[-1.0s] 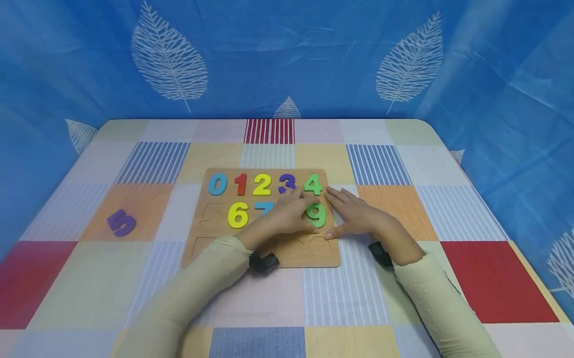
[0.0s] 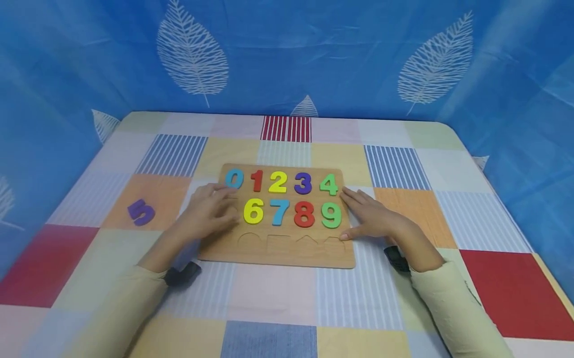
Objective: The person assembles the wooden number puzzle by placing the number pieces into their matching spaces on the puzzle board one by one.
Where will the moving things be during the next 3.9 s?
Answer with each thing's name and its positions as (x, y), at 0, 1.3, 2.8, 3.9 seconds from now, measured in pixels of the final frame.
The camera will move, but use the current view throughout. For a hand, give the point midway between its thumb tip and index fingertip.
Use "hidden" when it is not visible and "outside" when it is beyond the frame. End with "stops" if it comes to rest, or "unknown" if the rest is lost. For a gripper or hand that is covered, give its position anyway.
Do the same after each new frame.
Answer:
purple number 5 piece: (141, 212) (190, 205) (227, 209) (227, 213)
left hand: (237, 203) (194, 200) (227, 207) (222, 213)

